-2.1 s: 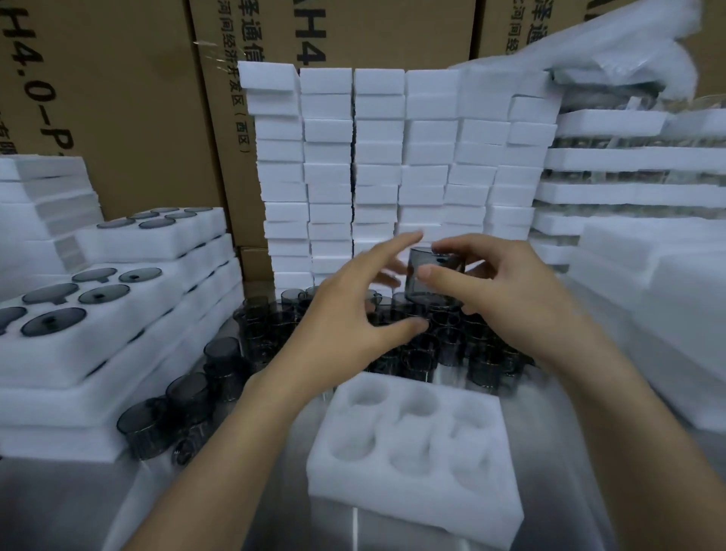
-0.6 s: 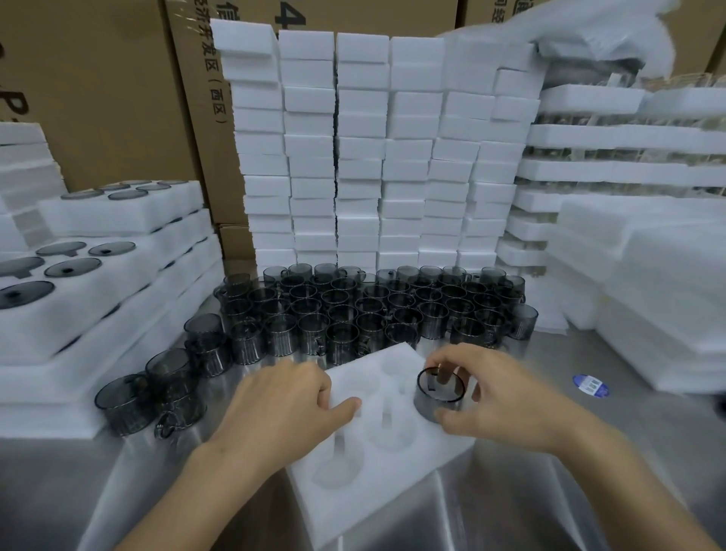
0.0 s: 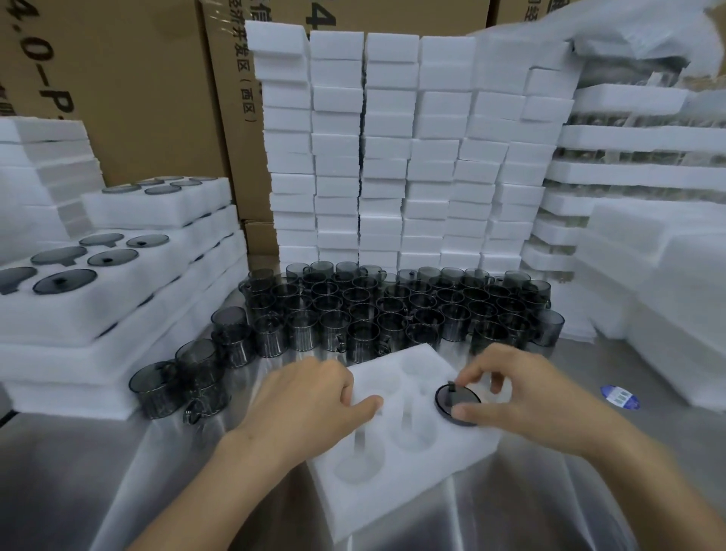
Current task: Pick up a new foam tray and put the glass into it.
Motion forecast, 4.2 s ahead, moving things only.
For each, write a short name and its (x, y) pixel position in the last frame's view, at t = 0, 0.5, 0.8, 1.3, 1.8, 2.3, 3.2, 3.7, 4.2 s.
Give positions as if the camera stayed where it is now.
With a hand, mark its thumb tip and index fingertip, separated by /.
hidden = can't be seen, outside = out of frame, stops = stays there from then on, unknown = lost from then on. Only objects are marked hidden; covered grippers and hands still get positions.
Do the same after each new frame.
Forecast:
smoky glass cup: (208, 401) (208, 401) (208, 401) (207, 394) (229, 396) (289, 329) (366, 131) (341, 131) (345, 116)
left hand: (377, 389)/(324, 399) (245, 333)/(221, 323) (242, 372)/(225, 320) (225, 396)/(219, 352) (249, 400)/(250, 351) (302, 349)/(295, 304) (385, 166)/(352, 114) (328, 123)/(396, 163) (323, 118)/(395, 160)

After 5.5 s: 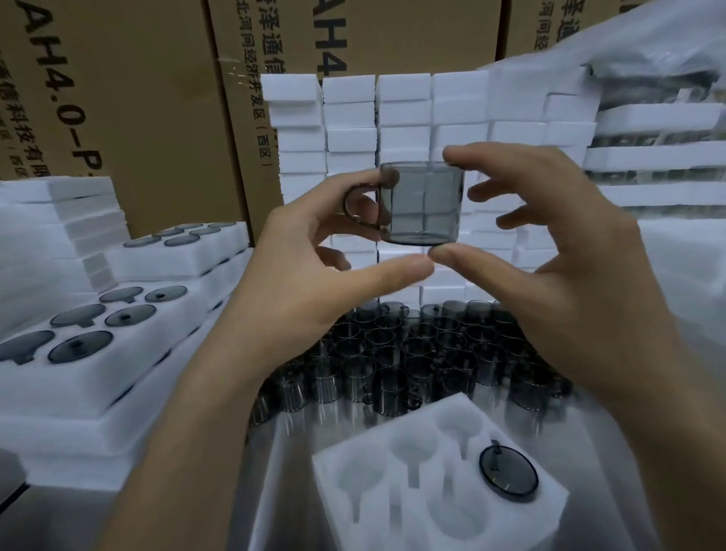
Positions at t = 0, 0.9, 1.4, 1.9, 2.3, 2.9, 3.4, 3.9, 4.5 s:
smoky glass cup: (421, 203) (463, 199) (467, 217) (470, 234) (450, 354) (479, 491) (484, 505) (476, 513) (478, 530)
left hand: (422, 255)/(393, 175) (424, 254)/(414, 143) unknown
right hand: (442, 244)/(457, 156) (470, 255)/(479, 152) unknown

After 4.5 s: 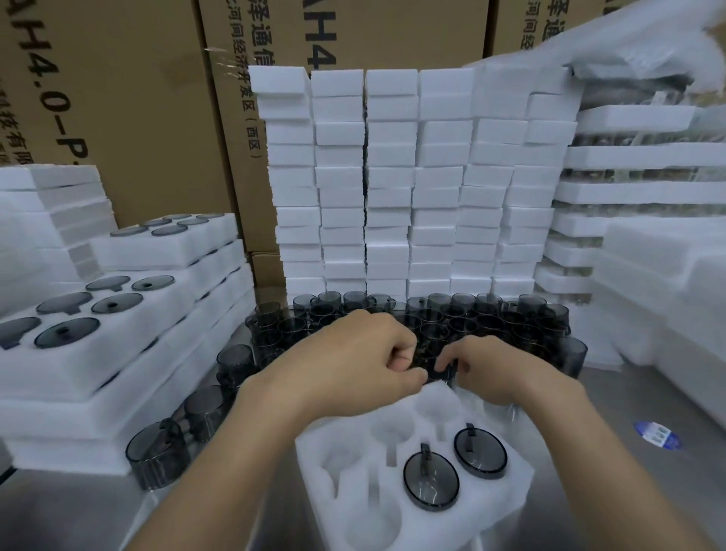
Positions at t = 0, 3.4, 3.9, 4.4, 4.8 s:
smoky glass cup: hidden (384, 150) (388, 154) (375, 196) (398, 385)
right hand: (471, 370)/(436, 369) (421, 194)/(358, 191) (429, 190)/(347, 197) (431, 206)/(397, 220) (424, 390)/(406, 355)

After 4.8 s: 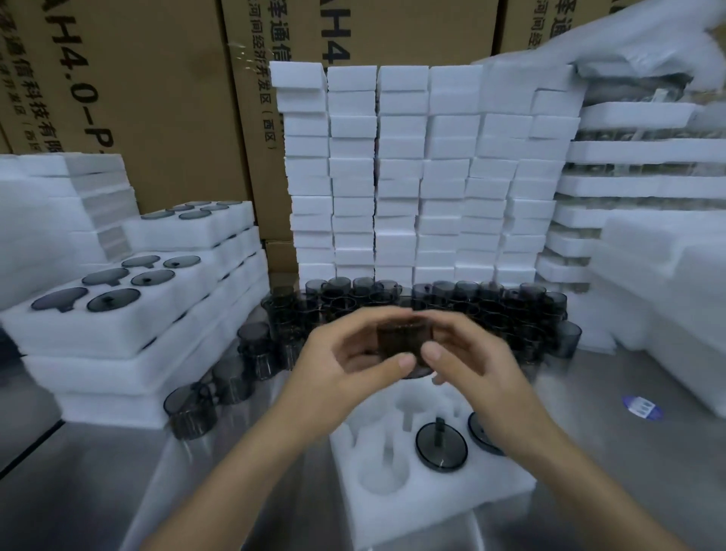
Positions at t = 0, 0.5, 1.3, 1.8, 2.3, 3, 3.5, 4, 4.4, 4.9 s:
smoky glass cup: (405, 347) (381, 449) (378, 456) (387, 460) (382, 457) stops
smoky glass cup: (189, 411) (189, 411) (189, 411) (189, 411) (221, 418) (263, 427) (382, 179) (414, 153) (405, 93) (398, 148)
left hand: (404, 361)/(405, 315) (383, 478)/(393, 404) (390, 485)/(395, 417) (415, 461)/(419, 399) (250, 413)/(240, 360) (283, 459)/(276, 392) (406, 216)/(376, 148) (440, 187)/(403, 112) (402, 120)/(418, 104) (366, 129)/(448, 176)
right hand: (429, 346)/(413, 321) (451, 365)/(435, 360) (442, 372)/(436, 376) (441, 374)/(437, 374) (442, 376)/(438, 376) (439, 380)/(436, 381) (438, 381)/(436, 382) (433, 382)/(430, 379) stops

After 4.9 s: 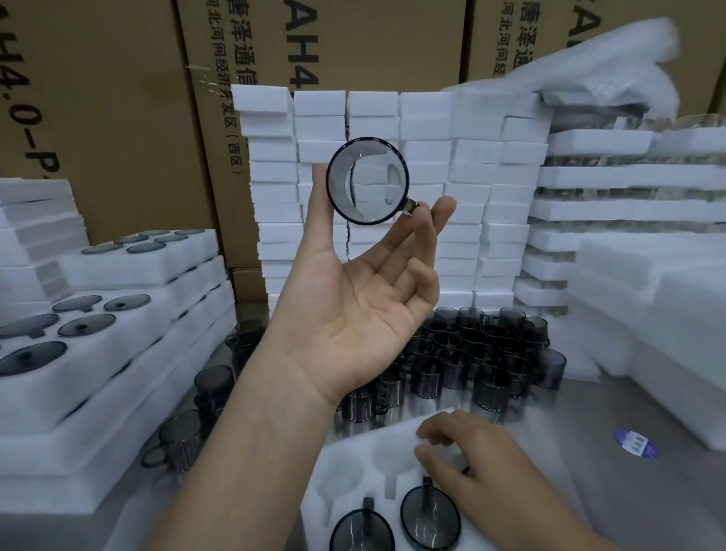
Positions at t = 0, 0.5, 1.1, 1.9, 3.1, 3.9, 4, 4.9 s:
smoky glass cup: (368, 181) (404, 224) (393, 195) (418, 201) (441, 388) (442, 426) (442, 430) (447, 444)
left hand: (329, 159)/(425, 210) (426, 223)/(387, 191) (379, 244)/(354, 151) (393, 255)/(386, 177) (425, 399)/(436, 338) (429, 440)/(442, 414) (417, 419)/(435, 405) (234, 360)/(236, 344)
right hand: (418, 444)/(415, 433) (435, 388)/(437, 339) (406, 237)/(428, 154) (416, 249)/(444, 157) (433, 395)/(458, 414) (427, 434)/(442, 447) (427, 442)/(441, 449) (426, 446)/(439, 439)

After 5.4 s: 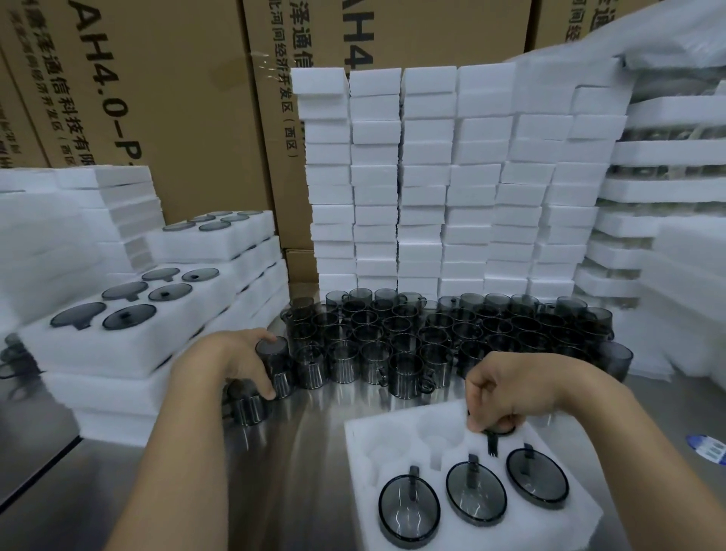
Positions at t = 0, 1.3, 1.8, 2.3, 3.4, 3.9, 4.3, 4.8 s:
smoky glass cup: (275, 365) (469, 178) (442, 182) (457, 181) (475, 120) (468, 139) (461, 150) (472, 252)
left hand: (271, 398)/(276, 341) (476, 200)/(440, 139) unknown
right hand: (472, 430)/(479, 418) (451, 248)/(491, 138) (462, 217)/(486, 144) (463, 225)/(490, 134) (531, 156)/(405, 203) (509, 169)/(400, 214) (502, 183)/(393, 227) (495, 229)/(452, 232)

